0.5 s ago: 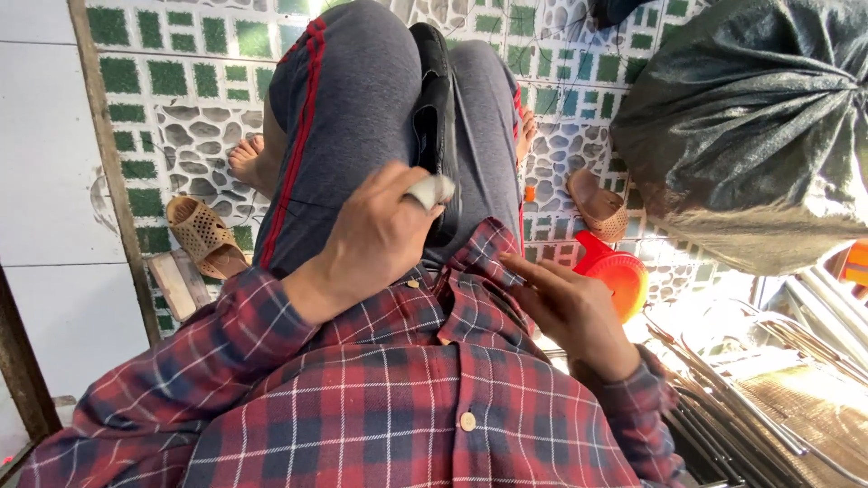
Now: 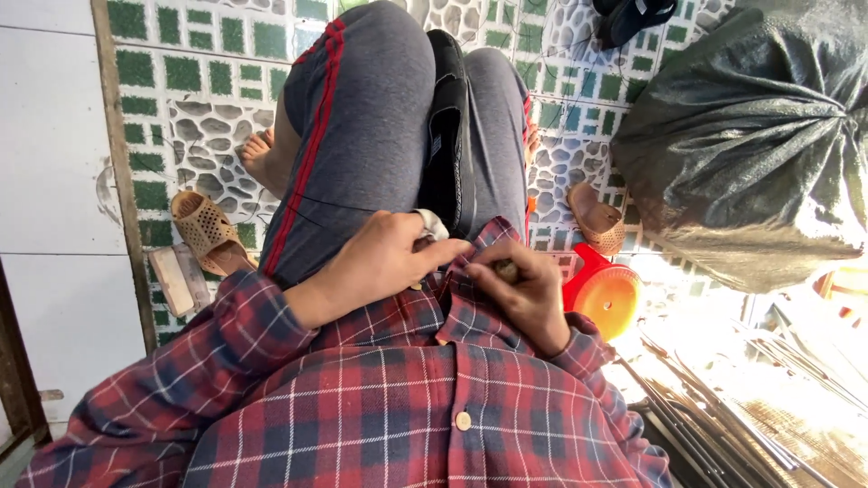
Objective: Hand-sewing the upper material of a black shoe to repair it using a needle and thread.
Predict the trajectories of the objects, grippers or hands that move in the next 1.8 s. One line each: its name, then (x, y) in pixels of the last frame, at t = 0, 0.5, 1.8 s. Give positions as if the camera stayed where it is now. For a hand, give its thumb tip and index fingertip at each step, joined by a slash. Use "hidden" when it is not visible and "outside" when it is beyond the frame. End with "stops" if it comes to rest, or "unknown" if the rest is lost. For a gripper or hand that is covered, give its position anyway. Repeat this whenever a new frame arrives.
sewing awl with wooden handle: (503, 270) (465, 257) (514, 250)
left hand: (455, 249)/(434, 255) (437, 230)/(430, 243) (541, 132)/(529, 149)
right hand: (467, 271)/(472, 265) (465, 272)/(455, 258) (480, 255)/(479, 255)

